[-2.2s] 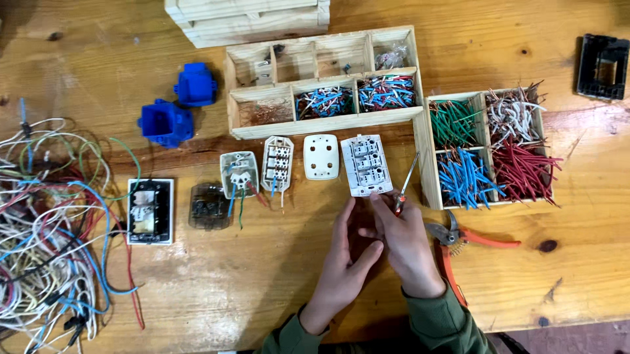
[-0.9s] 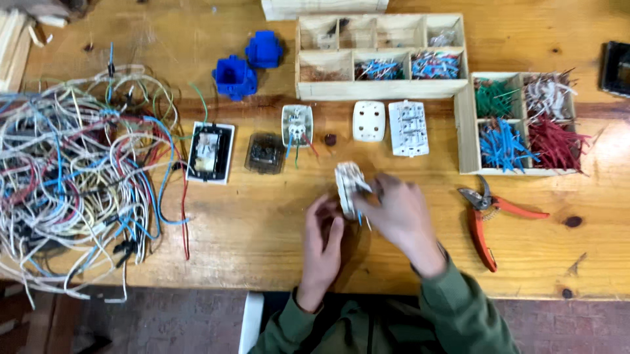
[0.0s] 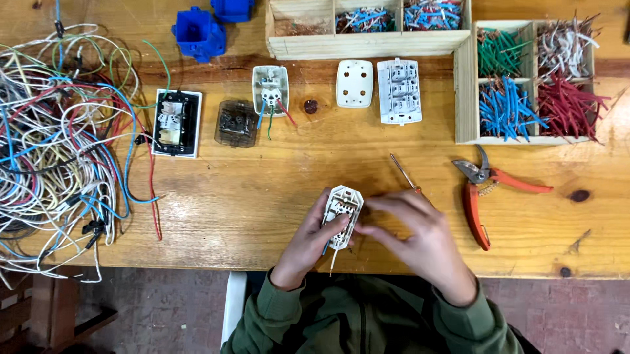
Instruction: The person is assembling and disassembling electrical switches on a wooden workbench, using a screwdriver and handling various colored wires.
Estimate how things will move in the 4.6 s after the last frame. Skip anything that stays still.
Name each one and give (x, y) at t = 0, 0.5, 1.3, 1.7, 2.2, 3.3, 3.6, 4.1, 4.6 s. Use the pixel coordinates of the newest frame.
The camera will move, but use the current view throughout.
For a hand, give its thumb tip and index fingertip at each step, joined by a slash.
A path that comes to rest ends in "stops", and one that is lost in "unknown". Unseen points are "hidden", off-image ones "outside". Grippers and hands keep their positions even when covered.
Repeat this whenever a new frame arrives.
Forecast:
cream octagonal triple socket: (341, 216) (345, 220) (350, 240) (352, 251) (356, 270) (354, 244) (356, 241) (365, 252) (368, 261)
short white wire: (334, 260) (335, 263) (316, 273) (319, 287) (311, 289) (310, 274) (312, 284) (321, 300) (321, 305)
left hand: (345, 218)/(349, 200) (357, 230)/(360, 209) (356, 252)/(372, 232) (356, 267)/(370, 245) (362, 283)/(371, 267) (362, 264)/(370, 248) (369, 260)/(371, 230) (375, 273)/(375, 239) (378, 289)/(378, 261)
right hand: (363, 217)/(368, 199) (359, 219)/(357, 215) (372, 252)/(370, 250) (368, 260)/(372, 262) (366, 267)/(359, 270) (372, 250)/(370, 248) (375, 241)/(377, 241) (388, 246)/(375, 239) (396, 266)/(378, 264)

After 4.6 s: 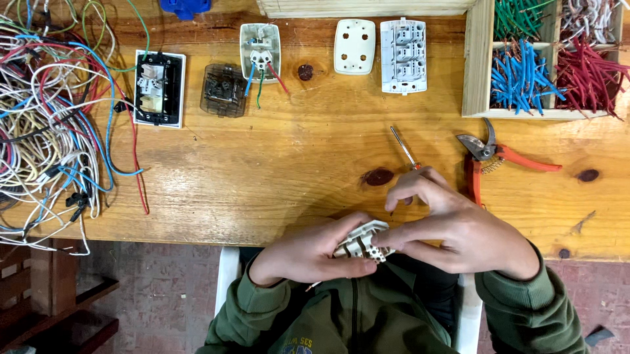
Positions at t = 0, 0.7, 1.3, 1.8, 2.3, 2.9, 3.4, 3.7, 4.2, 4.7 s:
cream octagonal triple socket: (363, 243) (361, 238) (340, 184) (326, 180) (285, 170) (343, 167) stops
short white wire: (313, 286) (313, 284) (360, 219) (348, 214) (393, 212) (400, 217) (408, 221) (407, 218) (526, 176) outside
short blue wire with stripped copper end: hidden hidden (350, 223) (338, 218) (300, 206) (332, 201) (369, 196) (369, 196) (369, 196) (355, 201)
left hand: (372, 271)/(374, 242) (374, 261)/(377, 235) (346, 193)/(350, 168) (327, 187)/(327, 162) (285, 174)/(276, 147) (371, 170)/(342, 127) (403, 228)/(412, 233) (399, 227)/(408, 227) (428, 284)/(446, 192) (411, 203)/(416, 209)
right hand: (392, 249)/(373, 246) (386, 240)/(382, 240) (358, 224)/(362, 227) (349, 224)/(355, 230) (396, 229)/(397, 227) (493, 187)/(480, 171) (424, 223)/(412, 209) (413, 232)/(418, 223) (547, 180)/(542, 166) (624, 0)/outside

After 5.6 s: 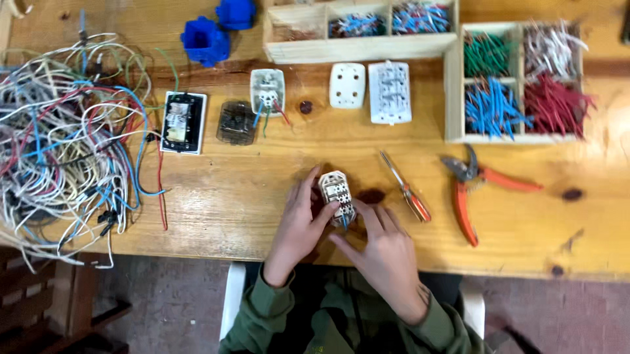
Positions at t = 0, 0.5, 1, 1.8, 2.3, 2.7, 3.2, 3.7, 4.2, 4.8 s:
cream octagonal triple socket: (337, 198) (339, 194) (336, 193) (331, 190) (333, 186) stops
orange-handled screwdriver: (406, 188) (406, 188) (406, 188) (406, 188) (403, 200) (368, 217) (366, 212) (365, 210) (369, 214) (371, 217)
short blue wire with stripped copper end: (345, 223) hidden hidden (350, 215) (355, 209) stops
left hand: (336, 204)/(320, 168) (337, 201)/(331, 180) (332, 198)/(326, 176) (327, 195)/(320, 173) (331, 195)/(326, 175) (330, 193)/(329, 184) (331, 194)/(330, 185) (330, 193)/(327, 188) (330, 191)/(327, 182) (330, 192)/(327, 181)
right hand: (330, 237)/(354, 203) (349, 216)/(356, 204) (349, 216)/(358, 212) (358, 220)/(366, 217) (409, 215)/(415, 204) (374, 229)/(392, 232) (371, 230)/(378, 222) (360, 226)/(385, 199) (368, 229)/(378, 215) (374, 222)/(390, 226)

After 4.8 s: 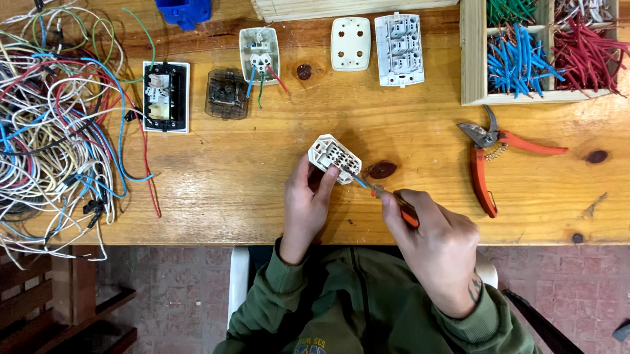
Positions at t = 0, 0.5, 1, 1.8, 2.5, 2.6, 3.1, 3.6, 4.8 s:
orange-handled screwdriver: (380, 193) (376, 190) (370, 183) (364, 182) (366, 181) (359, 179) (390, 188) (390, 192) (369, 182)
right hand: (385, 198)/(402, 202) (378, 195)/(418, 223) (364, 195)/(399, 196) (358, 194)/(384, 175) (347, 205)/(375, 178) (385, 185)/(371, 176) (386, 199)/(400, 188) (388, 199)/(404, 194) (412, 200)/(377, 176)

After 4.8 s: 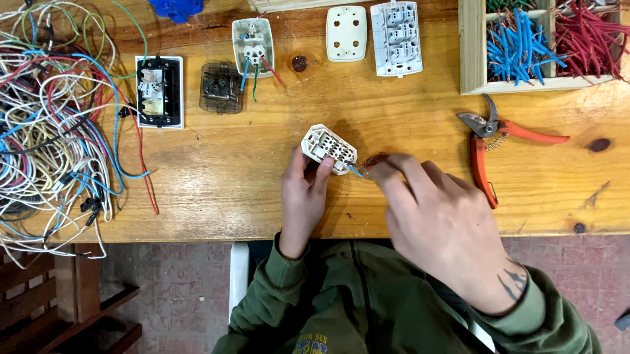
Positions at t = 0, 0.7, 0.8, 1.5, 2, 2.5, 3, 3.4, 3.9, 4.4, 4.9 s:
orange-handled screwdriver: (368, 174) (371, 174) (370, 175) (372, 177) (408, 143) (406, 138) stops
short blue wire with stripped copper end: (355, 170) (355, 171) (355, 170) (355, 169) (357, 171) (358, 168) (357, 169) (357, 170) (397, 180) (377, 200) (376, 208)
left hand: (328, 158)/(321, 151) (329, 159)/(323, 150) (329, 158)/(321, 148) (328, 158)/(322, 149) (327, 159)/(318, 141) (324, 159)/(318, 140) (325, 161)/(317, 143) (325, 159)/(316, 141) (318, 154)/(301, 131) (378, 200)/(378, 198) (366, 198)/(367, 194)
right hand: (412, 191)/(376, 167) (364, 190)/(387, 164) (404, 201)/(378, 165) (367, 189)/(405, 193) (403, 155)/(424, 152) (361, 165)/(363, 170) (364, 168)/(362, 174) (369, 169)/(366, 176) (412, 190)/(411, 193) (384, 211)/(393, 213) (383, 218)/(389, 220)

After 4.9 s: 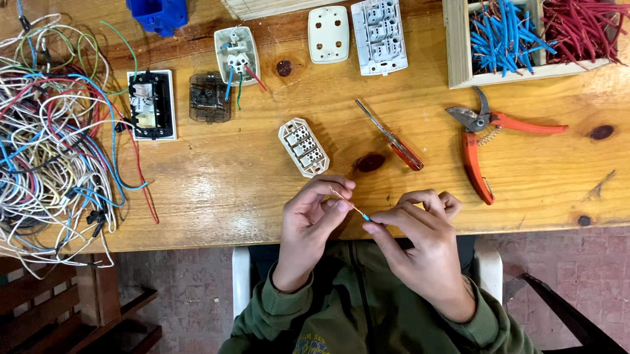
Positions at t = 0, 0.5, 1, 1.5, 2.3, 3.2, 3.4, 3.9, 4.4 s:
short blue wire with stripped copper end: (358, 211) (359, 215) (412, 200) (414, 204) (427, 180) (488, 45) hidden hidden hidden
left hand: (347, 202)/(349, 198) (332, 199)/(337, 194) (377, 192)/(385, 190) (404, 216)/(406, 215) (419, 177)/(421, 176) (429, 204)/(431, 180) (435, 208)/(438, 188) (437, 209)/(440, 205) (438, 209)/(437, 207)
right hand: (366, 222)/(373, 223) (370, 224)/(375, 226) (431, 200)/(429, 199) (428, 201)/(432, 201) (437, 194)/(429, 181) (516, 59)/(512, 72) (520, 66)/(502, 70) (486, 92)/(491, 72) (500, 89)/(497, 93)

